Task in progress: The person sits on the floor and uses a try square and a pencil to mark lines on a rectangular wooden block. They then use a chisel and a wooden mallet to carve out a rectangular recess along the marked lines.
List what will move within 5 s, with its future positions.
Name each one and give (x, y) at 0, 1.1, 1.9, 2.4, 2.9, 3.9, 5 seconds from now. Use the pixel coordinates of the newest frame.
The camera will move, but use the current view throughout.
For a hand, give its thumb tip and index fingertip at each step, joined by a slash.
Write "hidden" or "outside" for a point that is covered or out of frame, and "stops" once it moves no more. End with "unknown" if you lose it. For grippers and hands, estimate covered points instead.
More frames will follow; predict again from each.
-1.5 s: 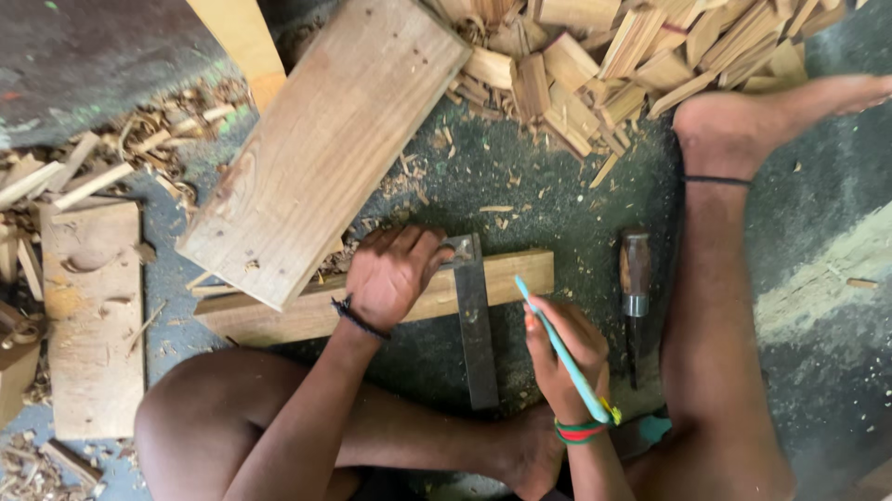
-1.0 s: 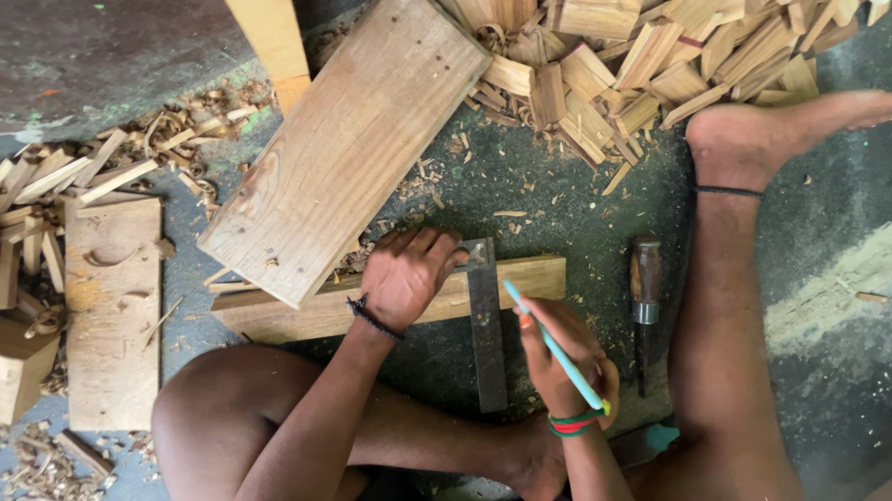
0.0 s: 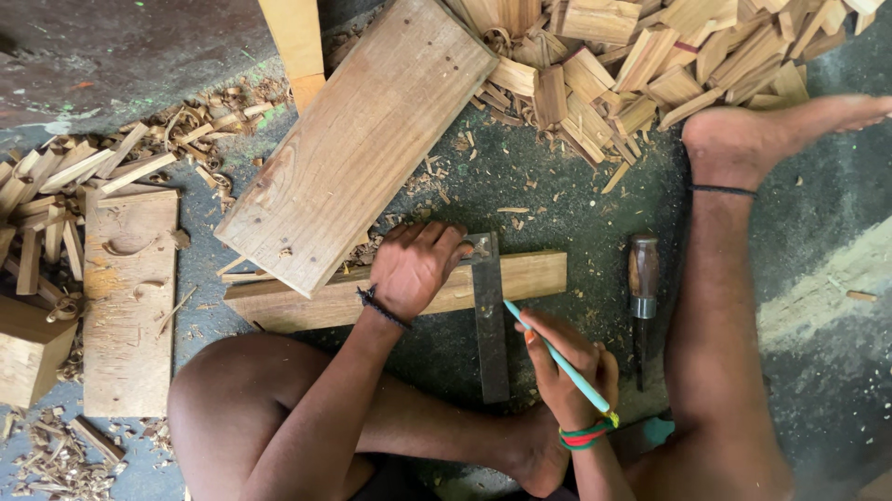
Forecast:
metal try square: (488, 295) (484, 303) (393, 297) (431, 288) (429, 289) (451, 293) (462, 293)
light blue pen: (556, 356) (572, 269) (558, 283) (543, 306) (550, 297) (563, 313) (582, 317)
wooden block with angled end and recess: (399, 292) (404, 290) (396, 294) (384, 300) (386, 309) (402, 303) (404, 312)
left hand: (466, 250)/(458, 233) (465, 266)/(446, 254) (340, 203)/(334, 203) (372, 213)/(358, 211) (372, 215)/(355, 209) (398, 220)/(380, 217) (425, 238)/(405, 226)
right hand: (531, 333)/(525, 313) (533, 292)/(562, 232) (521, 303)/(540, 250) (508, 320)/(526, 286) (521, 325)/(535, 286) (548, 320)/(542, 296) (556, 331)/(560, 302)

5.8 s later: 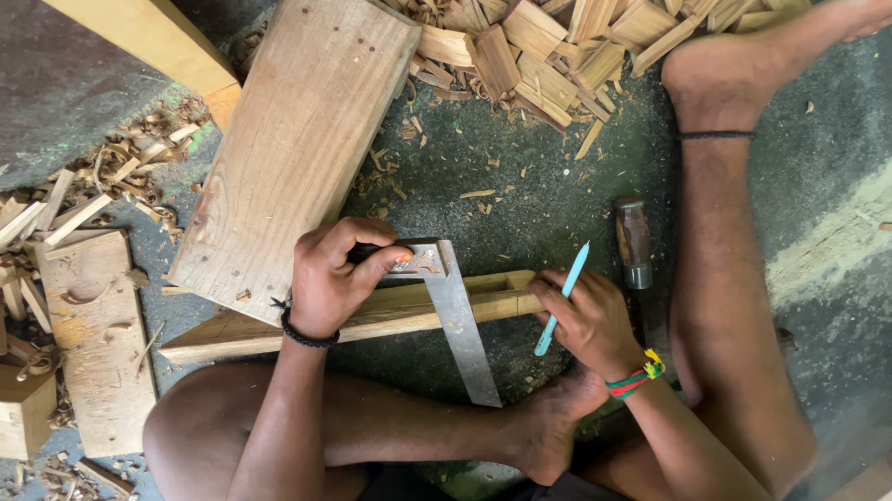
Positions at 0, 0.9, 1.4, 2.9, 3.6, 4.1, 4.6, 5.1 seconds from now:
light blue pen: (562, 299) (554, 298) (538, 284) (509, 293) (513, 298) (518, 282) stops
wooden block with angled end and recess: (365, 316) (349, 324) (345, 321) (329, 323) (323, 322) (332, 310) (325, 313) (329, 317)
left hand: (408, 252)/(383, 242) (416, 256)/(397, 247) (423, 253)/(403, 246) (418, 260)/(410, 249) (428, 261)/(427, 246) (427, 251)/(423, 238) stops
right hand: (539, 310)/(535, 282) (517, 324)/(521, 288) (505, 303)/(514, 268) (480, 320)/(488, 255) (483, 317)/(485, 277) (487, 303)/(493, 263) stops

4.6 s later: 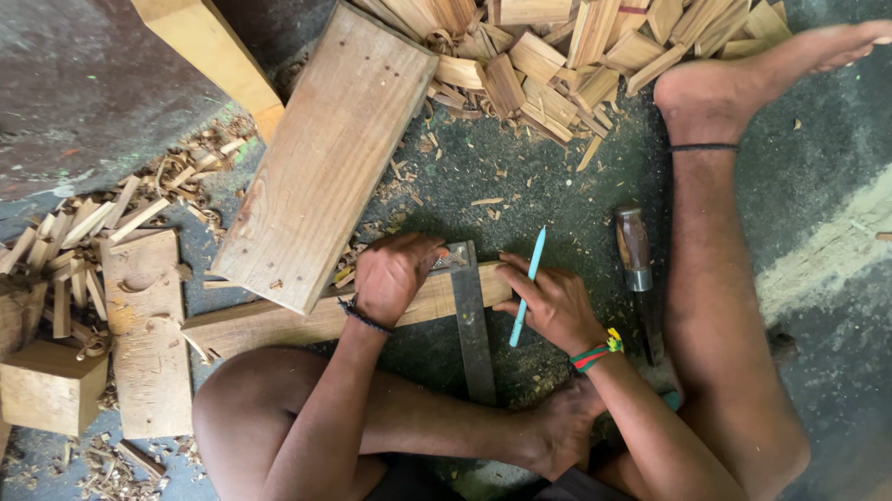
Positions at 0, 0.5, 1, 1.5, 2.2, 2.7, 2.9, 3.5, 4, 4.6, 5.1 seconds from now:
light blue pen: (527, 287) (529, 288) (534, 288) (548, 302) (556, 331) (528, 316) (523, 320) (536, 352) (538, 325) (535, 356) (614, 340)
wooden block with angled end and recess: (348, 312) (351, 316) (353, 318) (335, 325) stops
left hand: (442, 254)/(439, 242) (444, 255)/(441, 243) (446, 258)/(441, 248) (444, 258)/(441, 245) (444, 255)/(439, 243) (445, 253)/(440, 243) (444, 252)/(440, 243) (445, 251)/(441, 242) (445, 247)/(443, 240) (447, 241)/(442, 232) (421, 272)/(405, 260)
right hand: (499, 307)/(503, 268) (500, 310)/(503, 271) (499, 315)/(512, 261) (532, 310)/(539, 242) (536, 307)/(539, 282) (513, 307)/(512, 290) (509, 311)/(507, 295) (521, 341)/(515, 326) (526, 315)/(524, 297) (518, 350)/(511, 334) (590, 331)/(602, 300)

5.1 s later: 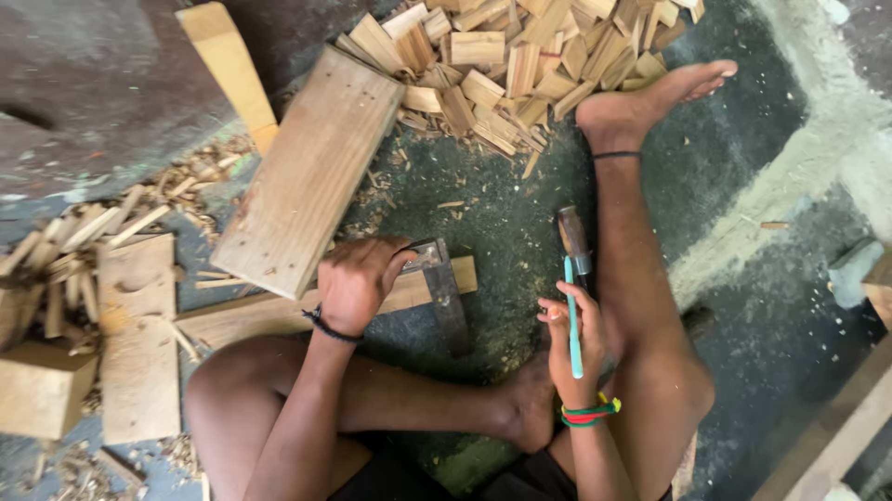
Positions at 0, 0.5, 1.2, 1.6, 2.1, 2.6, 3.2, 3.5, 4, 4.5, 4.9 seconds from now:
metal try square: (440, 281) (545, 326) (642, 373) (692, 392) (652, 388) (817, 401) (762, 386) (740, 379) (709, 371) stops
light blue pen: (573, 316) (573, 393) (674, 458) (720, 472) (693, 464) (857, 479) (730, 450) (694, 462) (649, 469) (562, 450) (577, 433)
wooden block with angled end and recess: (329, 306) (329, 306) (329, 306) (335, 279) (346, 273) (366, 290) (517, 373) (516, 341) (522, 364) (473, 332) (438, 317)
left hand: (411, 258)/(398, 248) (515, 282)/(507, 265) (484, 330)/(460, 285) (380, 307)/(369, 239) (383, 292)/(379, 246) (403, 299)/(406, 280) (494, 361)/(516, 354) (506, 349)/(524, 333) (504, 367)/(532, 358) (450, 346)/(427, 295) (452, 359)/(422, 322)
right hand: (553, 310)/(560, 285) (563, 363)/(561, 320) (662, 403)/(642, 398) (723, 426)/(704, 398) (692, 406)/(661, 394) (840, 229)/(852, 226) (694, 402)/(724, 399) (672, 431)/(674, 418) (628, 434)/(579, 403) (532, 437)/(535, 403) (592, 438)/(561, 389)

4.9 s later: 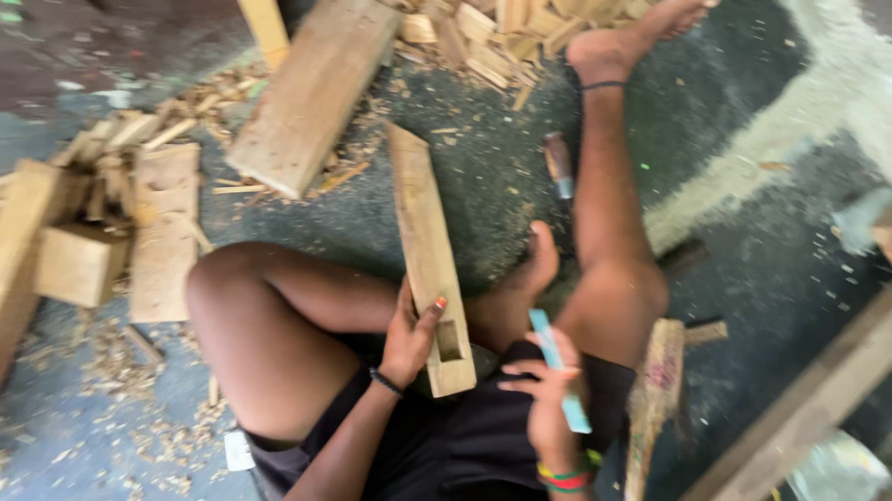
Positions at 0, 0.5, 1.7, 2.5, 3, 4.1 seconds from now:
light blue pen: (559, 370) (560, 351) (549, 333) (540, 339) (539, 337) (535, 329)
wooden block with angled end and recess: (431, 262) (433, 253) (436, 243) stops
right hand: (571, 371)/(548, 333) (526, 334)/(520, 327) (509, 316)/(498, 318) (490, 329)/(484, 326) stops

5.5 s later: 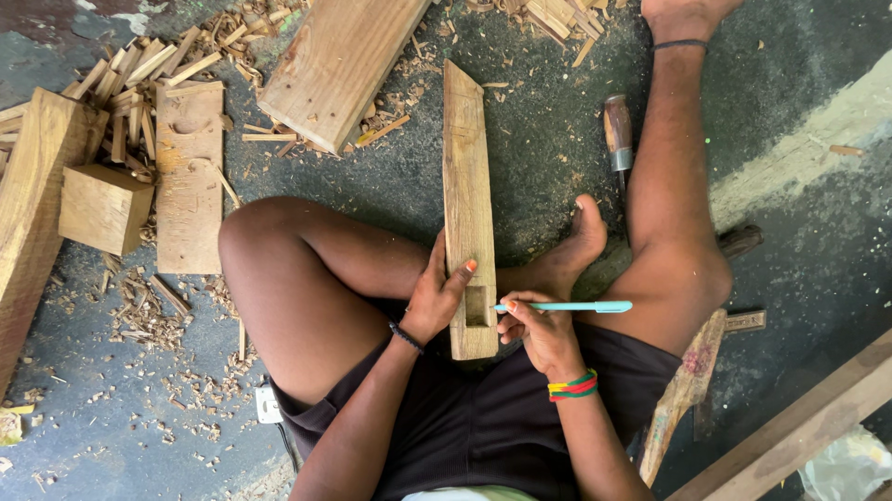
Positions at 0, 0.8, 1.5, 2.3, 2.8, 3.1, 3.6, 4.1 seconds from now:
light blue pen: (562, 306) (560, 305) (574, 308) (694, 358) (666, 301) (610, 325) (570, 298) (590, 299)
wooden block with angled end and recess: (468, 212) (469, 213) (471, 212) (515, 315) (478, 314) (465, 313) (513, 273) (491, 245)
left hand: (470, 265)/(446, 228) (471, 263)/(445, 227) (476, 267)/(450, 225) (479, 277)/(507, 280) (453, 300)/(476, 308) (430, 300)/(442, 299) (459, 241)/(450, 224) (528, 196)/(486, 164)
right hand: (515, 303)/(507, 301) (515, 300)/(506, 298) (531, 304)/(520, 301) (672, 320)/(664, 320) (635, 273)/(625, 267) (586, 298)/(570, 244) (554, 278)/(547, 274) (570, 283)/(562, 279)

